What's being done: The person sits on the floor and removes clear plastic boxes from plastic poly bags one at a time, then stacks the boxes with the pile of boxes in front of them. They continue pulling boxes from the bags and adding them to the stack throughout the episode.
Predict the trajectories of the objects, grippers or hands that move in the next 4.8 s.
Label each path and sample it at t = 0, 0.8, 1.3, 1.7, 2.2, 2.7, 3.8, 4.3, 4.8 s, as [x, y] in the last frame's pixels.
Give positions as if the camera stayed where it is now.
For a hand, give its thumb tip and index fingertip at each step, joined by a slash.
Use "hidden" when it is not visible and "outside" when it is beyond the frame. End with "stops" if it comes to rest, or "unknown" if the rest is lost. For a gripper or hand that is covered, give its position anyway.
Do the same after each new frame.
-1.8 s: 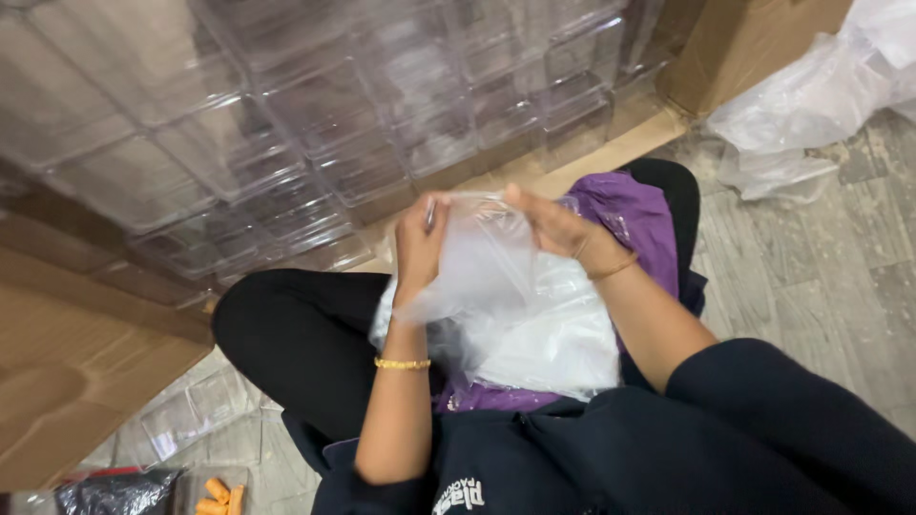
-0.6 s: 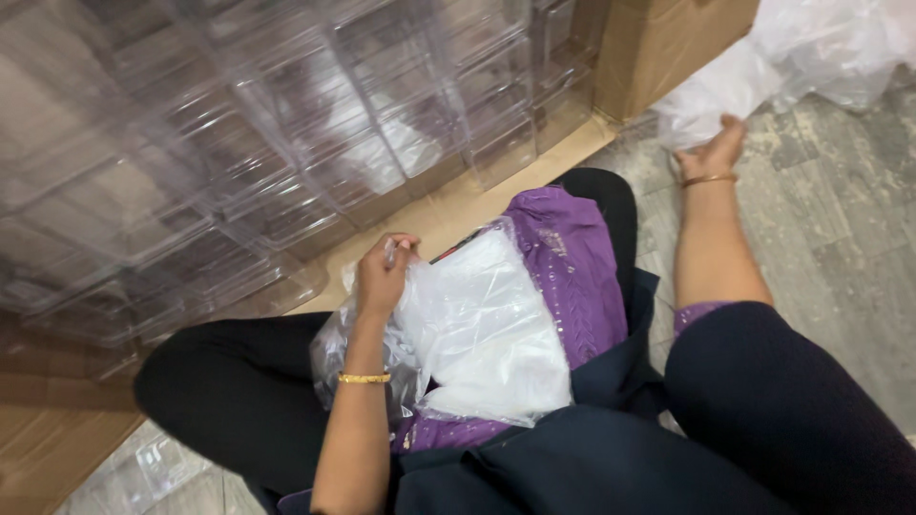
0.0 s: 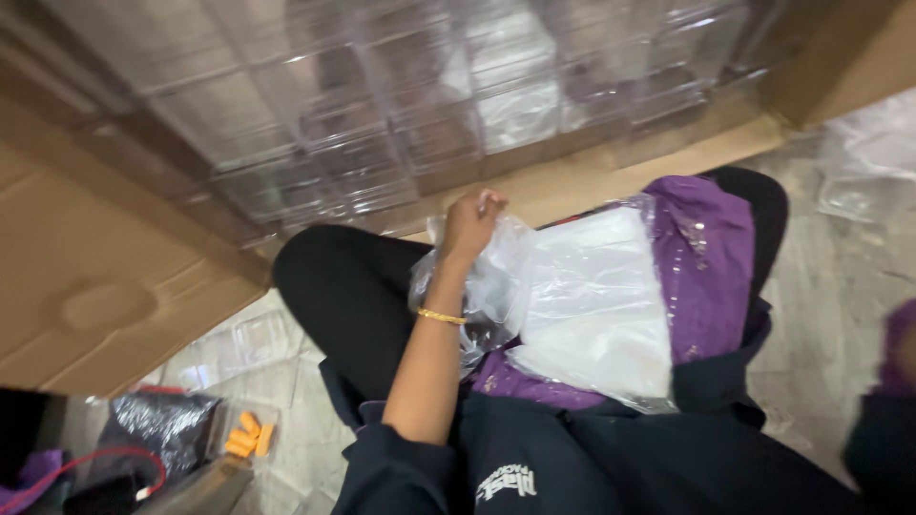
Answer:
bunch of clear poly bags: [479, 286] [481, 294] [487, 291] [421, 307] [364, 318] [359, 311] [261, 169] [167, 131] [71, 93]
left hand: [496, 197]/[501, 199] [491, 206]/[498, 204] [491, 205]/[498, 205] [430, 202]/[434, 191] [362, 212]/[378, 202] [306, 224]/[332, 242] [160, 51]/[172, 79] unknown

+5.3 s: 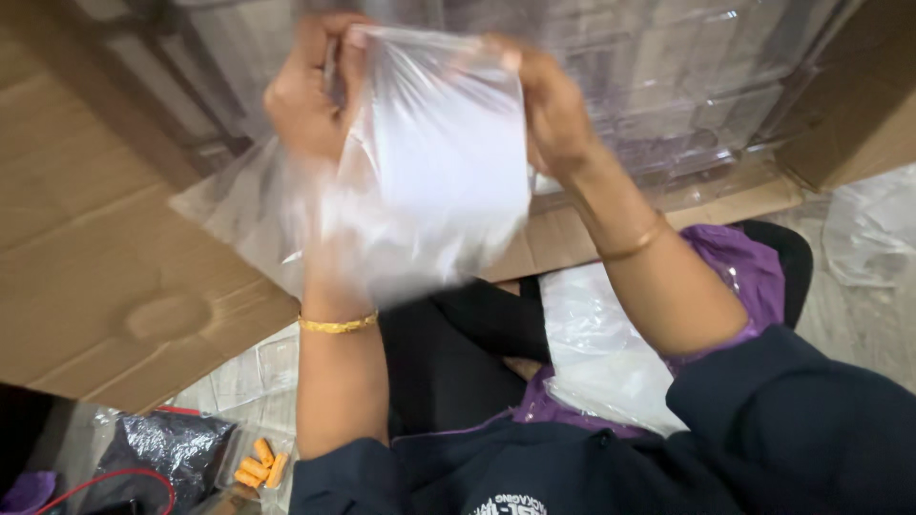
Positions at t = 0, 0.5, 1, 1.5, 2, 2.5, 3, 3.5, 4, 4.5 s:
bunch of clear poly bags: [272, 229] [478, 283] [539, 310] [574, 314] [573, 342] [496, 334] [455, 316] [470, 324] [408, 384] [388, 299]
clear box in a poly bag: [441, 150] [749, 235] outside [890, 206] stops
clear plastic box: hidden hidden hidden hidden hidden hidden [490, 225] [453, 234] [496, 237] [522, 261]
left hand: [369, 41]/[368, 41] [563, 192]/[558, 177] [567, 204]/[578, 211] [595, 212]/[605, 205] [547, 248]/[552, 266] [450, 262]/[442, 266] [410, 250]/[406, 252] [416, 258]/[410, 265] [360, 351]/[368, 356] [470, 249]/[485, 250]
right hand: [508, 63]/[464, 77] [835, 231]/[794, 215] outside [601, 251]/[595, 230] [612, 257]/[606, 261] [510, 250]/[506, 240] [472, 249]/[472, 216] [454, 256]/[470, 213] [502, 267]/[520, 205] [570, 251]/[544, 226]

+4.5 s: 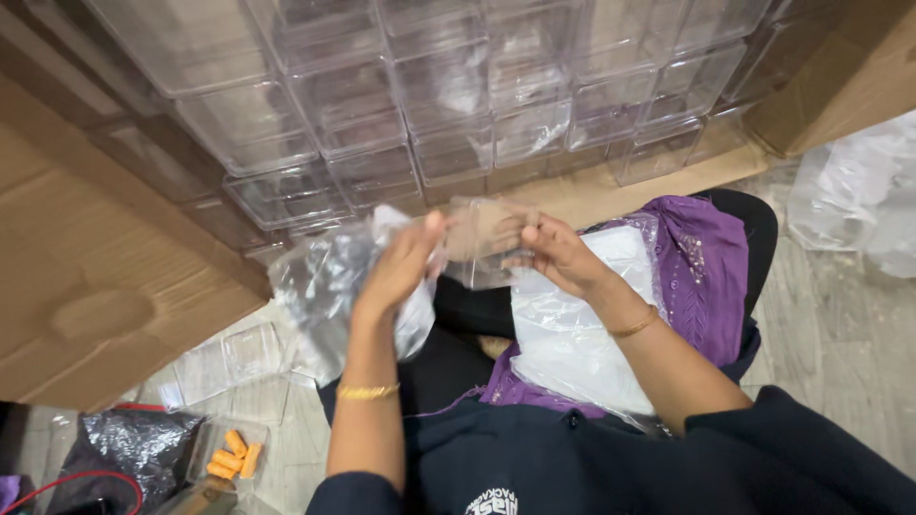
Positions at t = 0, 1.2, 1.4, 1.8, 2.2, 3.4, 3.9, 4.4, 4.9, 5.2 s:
bunch of clear poly bags: [343, 286] [384, 281] [383, 280] [383, 279] [369, 289] [477, 274] [467, 302] [466, 291] [486, 277] [483, 276]
clear plastic box: [484, 240] [502, 242] [501, 242] [501, 242] [533, 205] [519, 227] [526, 256] [537, 289] [836, 228] [795, 194]
left hand: [428, 230]/[446, 231] [502, 218]/[483, 246] [503, 217]/[484, 245] [504, 219]/[488, 246] [483, 222]/[475, 226] [473, 203]/[470, 189] [476, 224]/[483, 221] [503, 208]/[511, 203] [493, 206]/[500, 190] [490, 202]/[504, 197]
right hand: [531, 229]/[506, 204] [519, 286]/[529, 193] [517, 286]/[525, 194] [511, 288]/[520, 195] [503, 236]/[581, 169] [559, 194]/[556, 176] [561, 219]/[552, 212] [564, 234]/[525, 237] [862, 255]/[835, 234] [820, 192]/[792, 173]

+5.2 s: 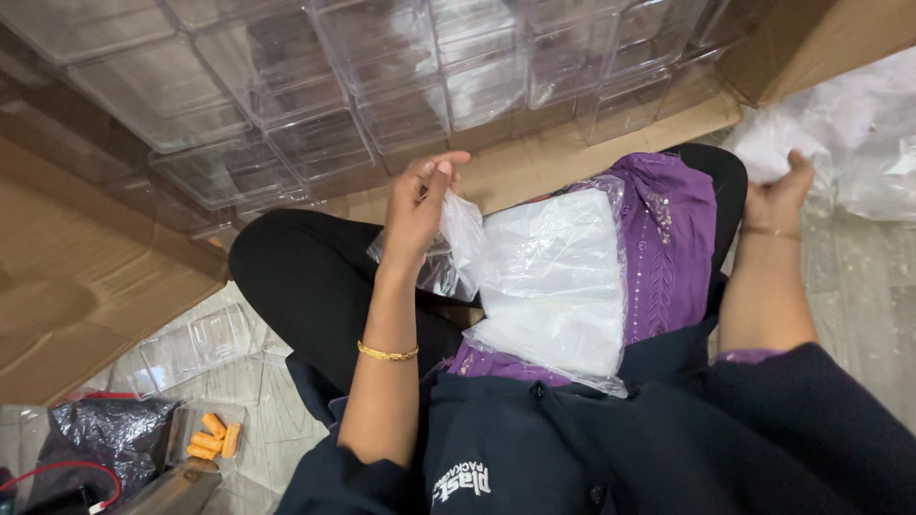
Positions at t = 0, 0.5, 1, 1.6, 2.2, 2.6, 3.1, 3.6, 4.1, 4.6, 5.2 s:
bunch of clear poly bags: [447, 243] [469, 241] [481, 245] [472, 243] [478, 250] [443, 264] [316, 268] [282, 244] [410, 230] [480, 202] [686, 159]
clear plastic box: [770, 143] [744, 148] [744, 148] [744, 148] [744, 148] [744, 148] [744, 148] [744, 148] [744, 148] [744, 148] hidden
clear plastic box: hidden hidden hidden hidden hidden hidden [256, 227] [266, 224] [414, 196] [480, 193] [692, 152]
left hand: [449, 165]/[464, 158] [468, 161]/[483, 149] [465, 183]/[467, 163] [442, 187]/[457, 179] [463, 214]/[460, 217] [380, 231]/[387, 242] [277, 237]/[267, 237] [276, 215]/[266, 221] [384, 205]/[382, 186] [444, 204]/[446, 189] [502, 184]/[503, 178]
right hand: [794, 139]/[767, 121] [596, 149]/[597, 112] [492, 200]/[494, 195] [492, 193]/[483, 186] [511, 164]/[494, 165] [539, 198]/[534, 226] [377, 208]/[373, 205] [329, 222]/[304, 185] [481, 194]/[451, 165] [520, 185]/[517, 173] [736, 161]/[707, 139]

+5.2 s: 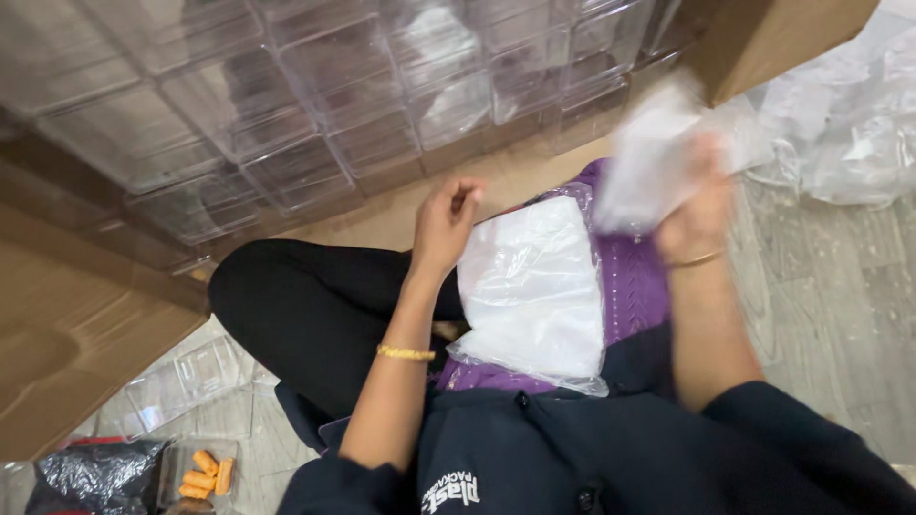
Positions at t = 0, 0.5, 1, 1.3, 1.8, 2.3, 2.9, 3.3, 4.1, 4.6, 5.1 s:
packet of white poly bags: [530, 292] [534, 284] [486, 212] [500, 263] [492, 288] [460, 296] [482, 284] stops
bunch of clear poly bags: [651, 157] [741, 131] stops
clear plastic box: [655, 150] [737, 134] stops
thin white string: hidden hidden hidden hidden hidden hidden hidden hidden [543, 253] [575, 236] hidden
left hand: [479, 195]/[479, 189] [519, 268]/[509, 269] [496, 239]/[483, 255] [459, 259]/[461, 276] [430, 248]/[416, 218] [394, 301]/[399, 255] [468, 275]/[466, 247] [463, 275]/[466, 235] [477, 257]/[469, 216] [503, 251]/[483, 211] [478, 252]/[458, 210]
right hand: [699, 156]/[670, 137] [711, 154]/[745, 126] [627, 237]/[613, 203] [598, 244]/[586, 220] [531, 292]/[520, 277] [489, 275]/[495, 270] [485, 284]/[486, 272] [500, 272]/[505, 268] [541, 227]/[540, 230] [595, 227]/[586, 221] [835, 287]/[852, 266]

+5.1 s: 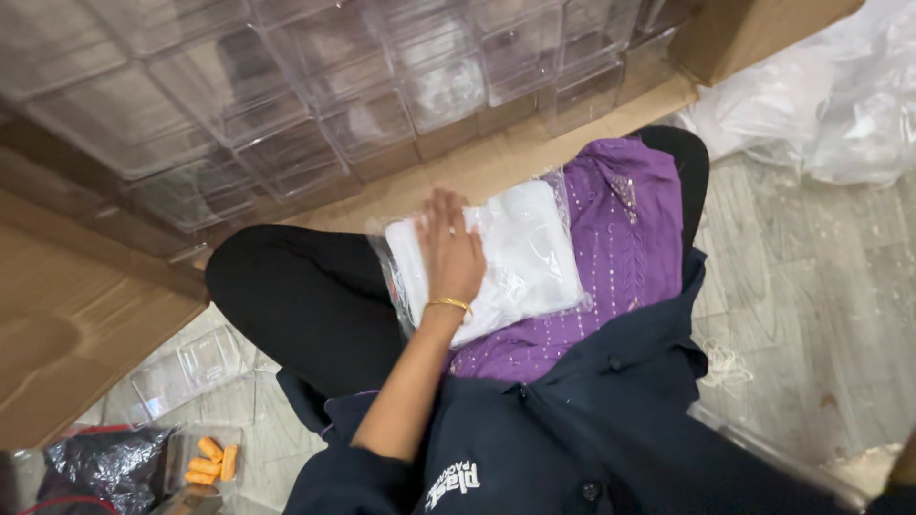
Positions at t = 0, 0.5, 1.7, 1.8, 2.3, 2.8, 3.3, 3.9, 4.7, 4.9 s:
bunch of clear poly bags: hidden hidden hidden hidden [514, 226] [458, 139] [479, 168] [480, 136] [428, 184] [320, 145]
left hand: [476, 237]/[456, 196] [430, 200]/[428, 176] [428, 201]/[435, 192] [428, 201]/[436, 192] [431, 205]/[438, 195] [421, 158]/[438, 157] [456, 165]/[465, 160] [447, 90]/[449, 68] [346, 115]/[345, 143] [300, 83]/[285, 52]
right hand: [837, 268]/[855, 247] [651, 247]/[645, 231] [497, 247]/[497, 223] [499, 248]/[499, 230] [547, 202]/[544, 189] [536, 154]/[536, 144] [497, 97]/[492, 71] [501, 86]/[501, 78] [514, 65]/[513, 94] [414, 40]/[402, 15]

